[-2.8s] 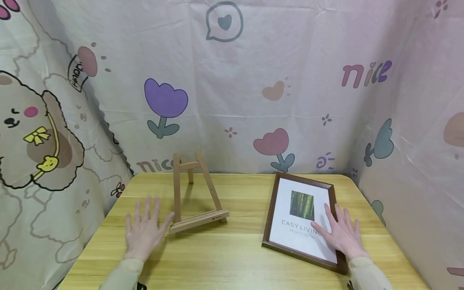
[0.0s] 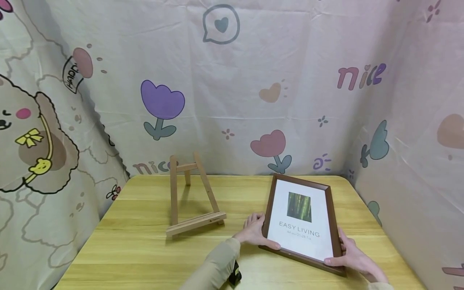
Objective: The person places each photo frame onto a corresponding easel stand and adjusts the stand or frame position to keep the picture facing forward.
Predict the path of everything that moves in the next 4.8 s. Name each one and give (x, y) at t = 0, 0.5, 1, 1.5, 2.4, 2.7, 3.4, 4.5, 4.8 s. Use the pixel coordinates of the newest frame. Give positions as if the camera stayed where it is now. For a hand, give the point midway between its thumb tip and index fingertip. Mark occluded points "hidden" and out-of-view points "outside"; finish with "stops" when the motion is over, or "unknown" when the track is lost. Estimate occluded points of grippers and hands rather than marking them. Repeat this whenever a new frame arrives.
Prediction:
brown wooden photo frame: (300, 221) (300, 220) (300, 220) (300, 216) (299, 214) (299, 214) (297, 209) (291, 199) (288, 196)
left hand: (268, 232) (267, 233) (267, 233) (267, 233) (266, 231) (265, 231) (264, 228) (256, 223) (253, 220)
right hand: (328, 243) (328, 249) (330, 249) (331, 247) (328, 244) (328, 245) (324, 241) (318, 234) (316, 231)

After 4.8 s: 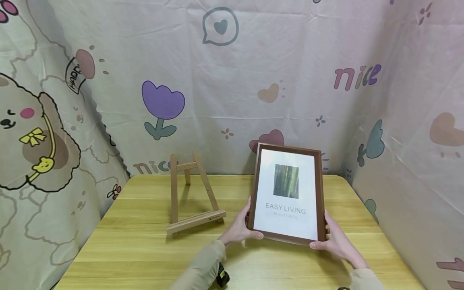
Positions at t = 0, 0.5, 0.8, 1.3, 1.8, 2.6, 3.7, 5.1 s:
brown wooden photo frame: (286, 194) (280, 187) (277, 185) (270, 180) (260, 175) (239, 169) (215, 168) (190, 170)
left hand: (252, 218) (246, 215) (242, 212) (236, 210) (226, 208) (207, 206) (182, 208) (158, 211)
right hand: (314, 228) (309, 223) (305, 219) (299, 213) (288, 207) (269, 199) (245, 194) (222, 194)

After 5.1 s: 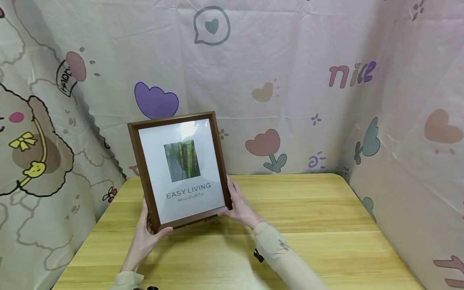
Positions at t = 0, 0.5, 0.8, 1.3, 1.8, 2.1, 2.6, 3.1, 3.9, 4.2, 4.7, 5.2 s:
left hand: (152, 213) (150, 214) (149, 214) (149, 214) (156, 218) (156, 218) (156, 219) (155, 220) (156, 220) (156, 220) (157, 219) (162, 219)

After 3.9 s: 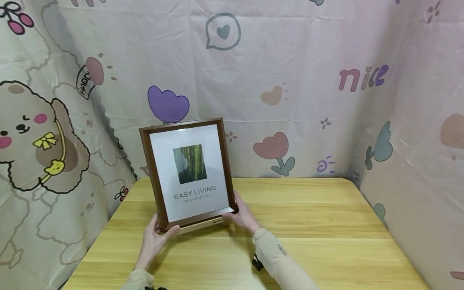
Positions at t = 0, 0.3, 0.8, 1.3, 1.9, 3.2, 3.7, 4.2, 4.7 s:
brown wooden photo frame: (191, 174) (192, 174) (195, 173) (198, 173) (201, 172) (208, 172) (211, 171) (213, 171) (216, 172)
small light wooden easel: (201, 226) (202, 225) (204, 225) (206, 224) (209, 223) (215, 222) (217, 222) stops
left hand: (165, 219) (166, 219) (167, 219) (171, 218) (174, 217) (177, 217) (181, 215) stops
right hand: (221, 203) (222, 203) (224, 203) (226, 203) (230, 202) (237, 202) (240, 203) stops

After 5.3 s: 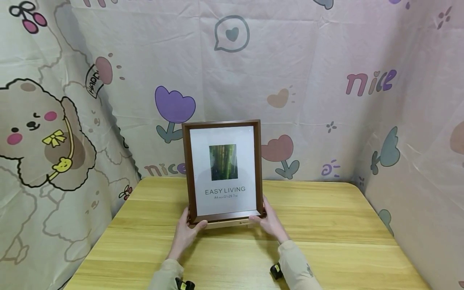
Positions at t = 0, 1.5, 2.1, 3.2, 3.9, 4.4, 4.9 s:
brown wooden photo frame: (224, 172) (231, 172) (235, 172) (239, 172) (243, 172) (245, 171) (248, 172)
small light wooden easel: (228, 223) (234, 223) (236, 223) (240, 223) (243, 223) (245, 222) (247, 223)
left hand: (193, 214) (200, 213) (204, 212) (208, 212) (211, 211) stops
right hand: (251, 206) (258, 207) (260, 207) (264, 208) (267, 208) (269, 209) (272, 209)

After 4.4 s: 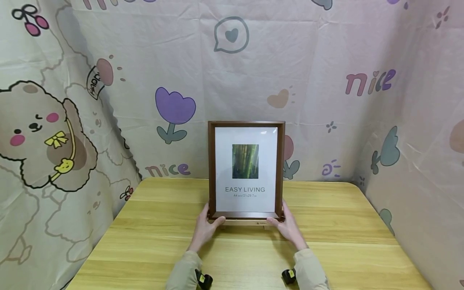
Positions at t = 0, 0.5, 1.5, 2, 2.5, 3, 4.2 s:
brown wooden photo frame: (245, 172) (248, 172) (252, 171) stops

